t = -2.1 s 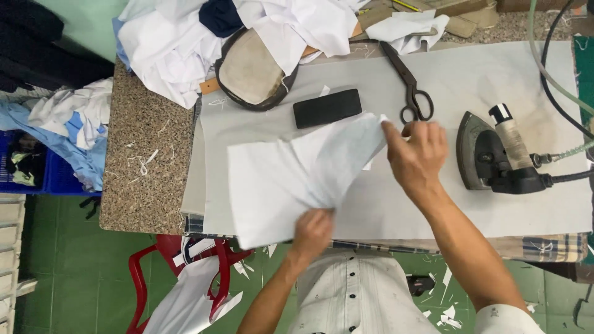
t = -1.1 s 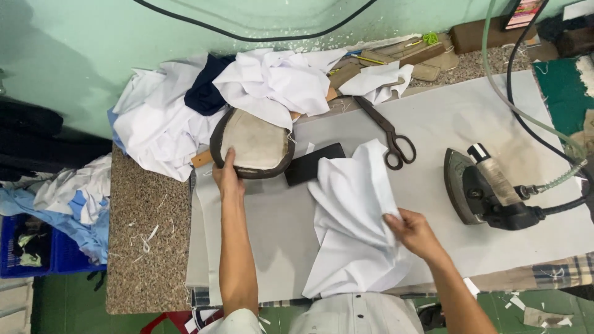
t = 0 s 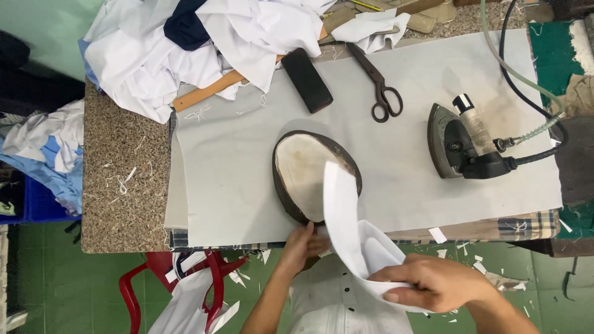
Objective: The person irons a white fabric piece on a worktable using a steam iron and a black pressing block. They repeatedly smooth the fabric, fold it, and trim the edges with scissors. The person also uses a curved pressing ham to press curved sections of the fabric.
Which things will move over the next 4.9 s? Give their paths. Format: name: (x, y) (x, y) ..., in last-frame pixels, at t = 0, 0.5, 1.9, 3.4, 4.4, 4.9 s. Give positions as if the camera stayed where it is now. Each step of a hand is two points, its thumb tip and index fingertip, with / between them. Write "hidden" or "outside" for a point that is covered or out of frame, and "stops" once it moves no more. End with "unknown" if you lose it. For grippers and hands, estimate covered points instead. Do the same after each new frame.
white shirt panel with pocket: (364, 243) (274, 257) (317, 167) (316, 151) stops
steam iron: (467, 144) (467, 144) (467, 144) (353, 177) (337, 171) (348, 166)
left hand: (313, 222)/(315, 228) (218, 247)/(221, 240) (285, 254)/(272, 266) (323, 209)/(292, 192) (322, 217)/(287, 197) (324, 216)/(289, 196)
right hand: (387, 296)/(368, 288) (332, 264)/(320, 242) (371, 229)/(378, 237) (329, 183)/(335, 161) (315, 183)/(323, 166) (325, 179)/(331, 164)

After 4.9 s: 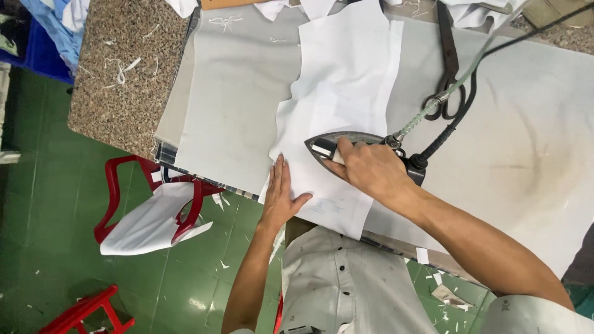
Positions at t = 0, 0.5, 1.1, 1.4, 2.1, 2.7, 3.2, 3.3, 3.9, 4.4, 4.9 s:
white shirt panel with pocket: (336, 116) (336, 116) (336, 116) (336, 116) (334, 127) (341, 138) (340, 149) stops
black pressing block: outside outside outside outside outside outside outside (372, 5) (336, 30) (305, 26) outside
steam iron: (362, 158) (389, 192) (468, 198) (474, 196) stops
left hand: (314, 195)/(287, 161) (334, 181)/(321, 142) (287, 178)/(274, 150) (268, 170)/(259, 152) (281, 184)/(275, 185) (267, 198)/(266, 199) (354, 33)/(371, 21) (362, 33)/(382, 22) (313, 53)/(323, 10) (293, 60)/(280, 29) (304, 4)/outside
right hand: (331, 165)/(345, 150) (375, 185)/(392, 179) (486, 192)/(502, 188) (467, 225)/(482, 202) (347, 213)/(344, 215) (363, 241)/(372, 240) (455, 200)/(498, 191) (455, 203)/(498, 196) (451, 227)/(497, 207) (474, 193)/(514, 183) (481, 177)/(519, 171)

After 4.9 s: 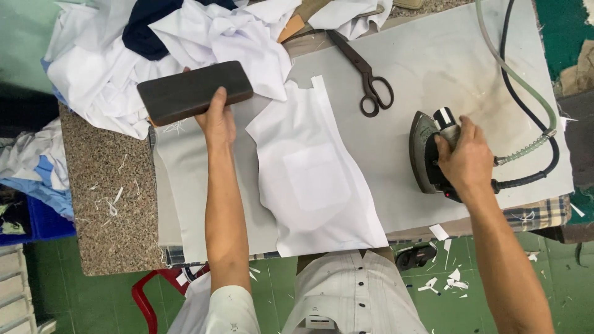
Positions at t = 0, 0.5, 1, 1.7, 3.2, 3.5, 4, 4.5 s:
black pressing block: (195, 92) (201, 153) (185, 190) (322, 183) (289, 218) (288, 215) (290, 213) (292, 204)
steam iron: (444, 155) (446, 156) (446, 156) (446, 156) (269, 159) (279, 166) (269, 150) (283, 137)
loose crumpled white cloth: (232, 42) (232, 42) (232, 70) (251, 84) stops
left hand: (222, 88)/(185, 72) (202, 152)/(203, 146) (181, 181)/(193, 180) (332, 197)/(324, 173) (307, 225)/(289, 212) (306, 225)/(289, 211) (312, 224)/(286, 208) (312, 213)/(286, 200)
right hand: (437, 137)/(463, 117) (234, 135)/(219, 115) (265, 34)/outside (454, 179)/(469, 161) (240, 174)/(248, 155) (255, 182)/(262, 165) (238, 166)/(251, 145) (248, 146)/(255, 124)

